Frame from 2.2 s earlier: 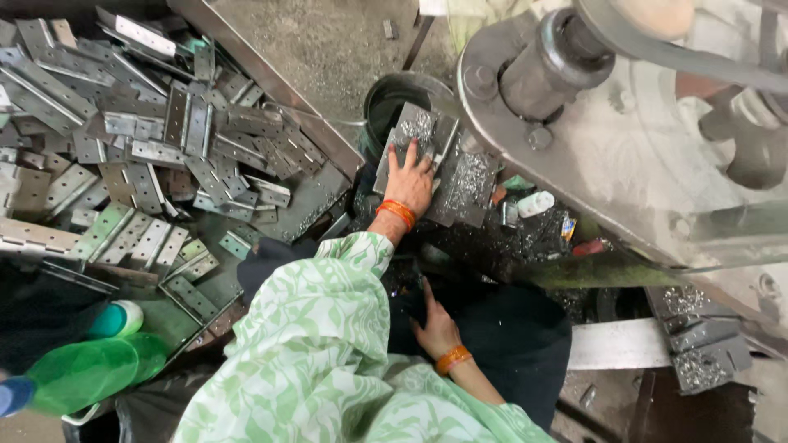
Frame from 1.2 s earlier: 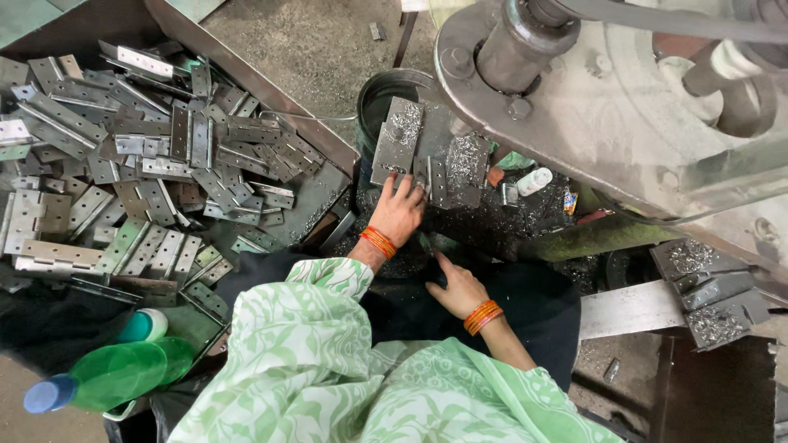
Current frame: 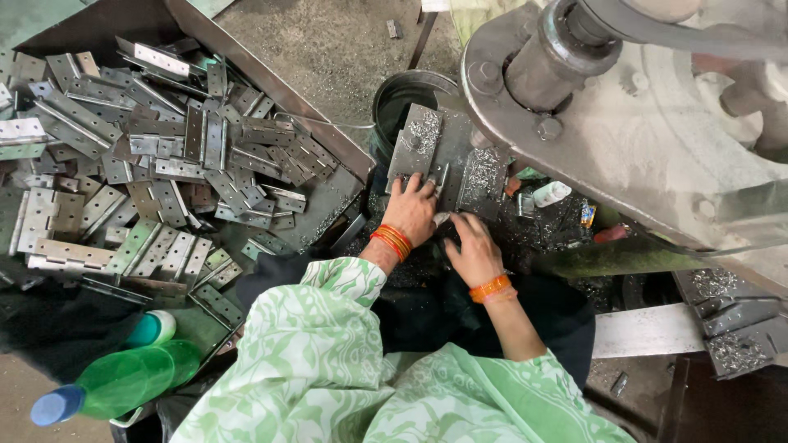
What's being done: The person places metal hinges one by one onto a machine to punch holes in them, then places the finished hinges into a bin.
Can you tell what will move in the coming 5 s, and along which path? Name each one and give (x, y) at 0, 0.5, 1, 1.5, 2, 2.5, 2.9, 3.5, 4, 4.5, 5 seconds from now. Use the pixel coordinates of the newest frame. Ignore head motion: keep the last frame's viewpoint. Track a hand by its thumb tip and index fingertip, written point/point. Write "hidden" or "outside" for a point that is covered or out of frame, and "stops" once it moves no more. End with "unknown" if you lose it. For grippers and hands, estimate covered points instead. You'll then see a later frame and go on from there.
metal hinge: (441, 182) (441, 172) (446, 161) (445, 156) (446, 143) (444, 136) (445, 137) stops
metal hinge: hidden hidden hidden hidden hidden hidden hidden hidden hidden (221, 196) (246, 198)
bent machine lever with black grip: (441, 265) (436, 295) (443, 283) (438, 291) (432, 293) (434, 294) (441, 281) (433, 296) (442, 285) stops
left hand: (429, 222)/(428, 199) (434, 201)/(434, 182) (441, 189)/(437, 175) (438, 184)/(438, 168) (438, 180)/(435, 167) (436, 182)/(434, 168) (438, 182)/(435, 167) (440, 181)/(439, 163) (301, 195)/(294, 178) (243, 209)/(213, 201) (246, 218)/(242, 191)
right hand: (447, 242)/(452, 216) (431, 316)/(447, 274) (440, 305)/(454, 266) (433, 309)/(448, 268) (427, 313)/(443, 274) (426, 313)/(439, 272) (435, 303)/(447, 265) (426, 314)/(441, 275) (440, 302)/(447, 263) stops

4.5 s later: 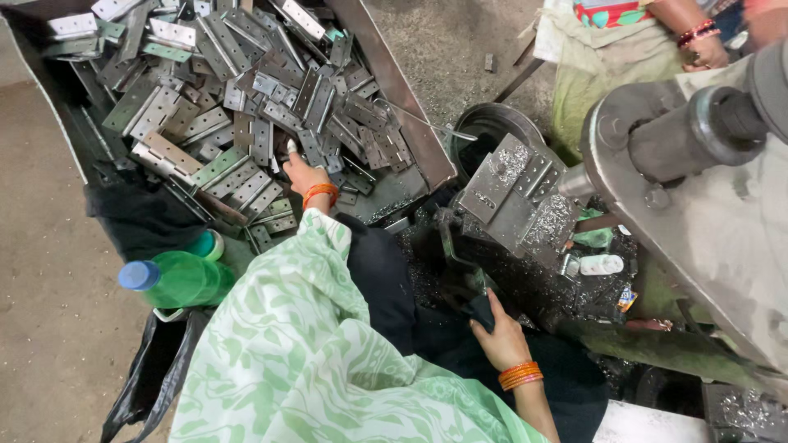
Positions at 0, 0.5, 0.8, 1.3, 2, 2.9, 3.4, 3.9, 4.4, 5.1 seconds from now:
metal hinge: (539, 177) (539, 177) (539, 177) (539, 177) (542, 163) (547, 150) (548, 154) hidden hidden hidden
metal hinge: (303, 150) (335, 159) (493, 203) (514, 207) (518, 200) (527, 189) (528, 188) (529, 185) (537, 180) (535, 176)
bent machine lever with black grip: (480, 309) (484, 306) (487, 304) (486, 303) (462, 318) (472, 309) (461, 317) (470, 313) stops
left hand: (317, 169)/(295, 152) (328, 177)/(335, 151) (468, 210)/(486, 199) (499, 240)/(513, 220) (504, 222)/(507, 206) (506, 214)/(506, 201) (506, 215)/(506, 201) (510, 208)/(509, 199) (512, 215)/(513, 201) (511, 208)/(512, 197)
right hand: (472, 322)/(490, 287) (472, 321)/(492, 285) (473, 320)/(494, 284) (472, 320)/(494, 283) (448, 330)/(476, 297) (461, 325)/(487, 291) (449, 330)/(478, 299) (460, 330)/(483, 296) (462, 327)/(491, 289) (459, 328)/(484, 292)

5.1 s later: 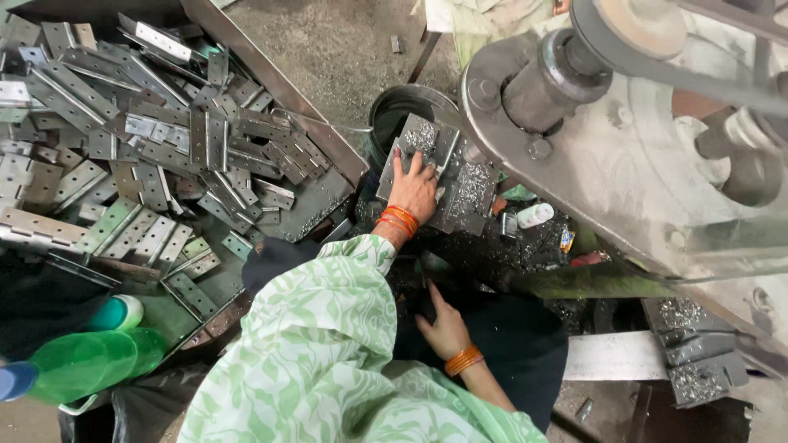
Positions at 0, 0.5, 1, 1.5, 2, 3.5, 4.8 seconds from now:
metal hinge: (447, 151) (433, 196) (436, 205) (467, 208) (436, 190) (443, 165) (452, 150)
bent machine lever with black grip: (425, 299) (429, 284) (429, 285) (435, 283) hidden (426, 301) (419, 304)
left hand: (433, 188)/(432, 177) (413, 233)/(411, 226) (424, 221)/(429, 203) (444, 199)/(446, 189) (430, 224)/(422, 207) (431, 191)/(430, 182) (430, 195)/(427, 175)
right hand: (417, 317)/(430, 275) (421, 307)/(433, 264) (421, 305)/(435, 267) (481, 226)/(488, 223) (440, 236)/(443, 211) (417, 319)/(435, 276) (412, 324)/(430, 283)

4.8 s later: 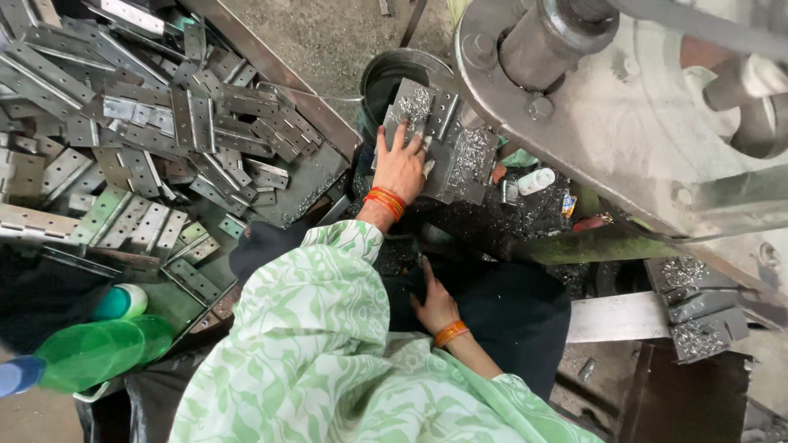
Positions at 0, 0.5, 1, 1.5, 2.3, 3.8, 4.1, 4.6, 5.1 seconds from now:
metal hinge: (446, 118) (440, 119) (440, 119) (440, 119) (440, 119) (440, 119) (440, 119) (441, 108) (445, 90)
metal hinge: hidden hidden hidden (223, 164) (318, 151) (428, 156) (432, 159) (434, 156) (434, 146)
bent machine lever with black grip: (417, 278) (429, 249) (433, 247) (433, 246) (433, 249) (424, 251) (426, 253) (427, 256) (419, 276)
left hand: (425, 167)/(421, 147) (291, 160)/(285, 137) (226, 224)/(214, 203) (240, 181)/(211, 164) (328, 164)/(317, 125) (421, 178)/(418, 167) (419, 176)/(419, 159) stops
right hand: (412, 299)/(428, 257) (421, 266)/(430, 233) (429, 262)/(436, 229) (428, 261)/(434, 227) (425, 266)/(433, 232) (416, 266)/(425, 229) (418, 268)/(428, 231) (420, 271)/(429, 236) (410, 292)/(427, 251)

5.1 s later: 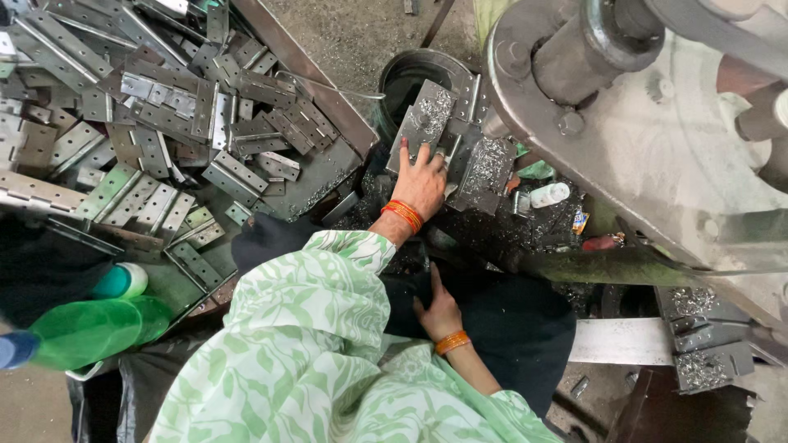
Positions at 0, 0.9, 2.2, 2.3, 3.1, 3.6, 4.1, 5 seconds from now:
metal hinge: (452, 154) (458, 146) (458, 134) (457, 134) (462, 121) (443, 166) (443, 180) (459, 185)
bent machine lever with black grip: (425, 284) (424, 286) (428, 283) (431, 280) (421, 284) (434, 269) (437, 267) (446, 278)
left hand: (440, 182)/(439, 169) (439, 174)/(442, 161) (441, 172)/(442, 159) (440, 176)/(444, 159) (447, 161)/(449, 141) (428, 211)/(422, 196) (422, 207)/(425, 193) (416, 165)/(418, 137)
right hand: (414, 300)/(434, 259) (415, 300)/(435, 261) (421, 303)/(439, 261) (423, 301)/(441, 259) (412, 303)/(434, 260) (424, 289)/(441, 246) (425, 285)/(443, 246) (476, 211)/(477, 198)

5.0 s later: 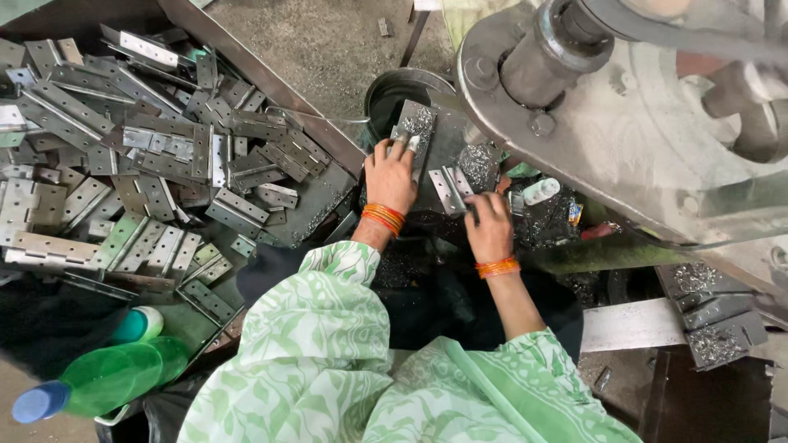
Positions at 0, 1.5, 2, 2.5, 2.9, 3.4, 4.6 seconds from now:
metal hinge: (452, 190) (441, 152) (440, 143) (443, 130) (449, 122) (445, 135) (445, 135)
metal hinge: (238, 213) (238, 213) (238, 213) (238, 213) (238, 213) (238, 213) (268, 178)
bent machine lever with black grip: (451, 281) (427, 293) (427, 291) (438, 276) (430, 289) (438, 274) (440, 270)
left hand: (409, 175)/(407, 149) (428, 182)/(428, 169) (426, 173)/(428, 160) (433, 177)/(433, 160) (436, 171)/(433, 151) (282, 202)/(269, 184) (272, 182)/(243, 165)
right hand: (471, 213)/(471, 199) (419, 309)/(437, 270) (423, 310)/(436, 269) (435, 294)/(446, 260) (422, 303)/(439, 268) (437, 286)/(443, 253) (435, 284)/(443, 250)

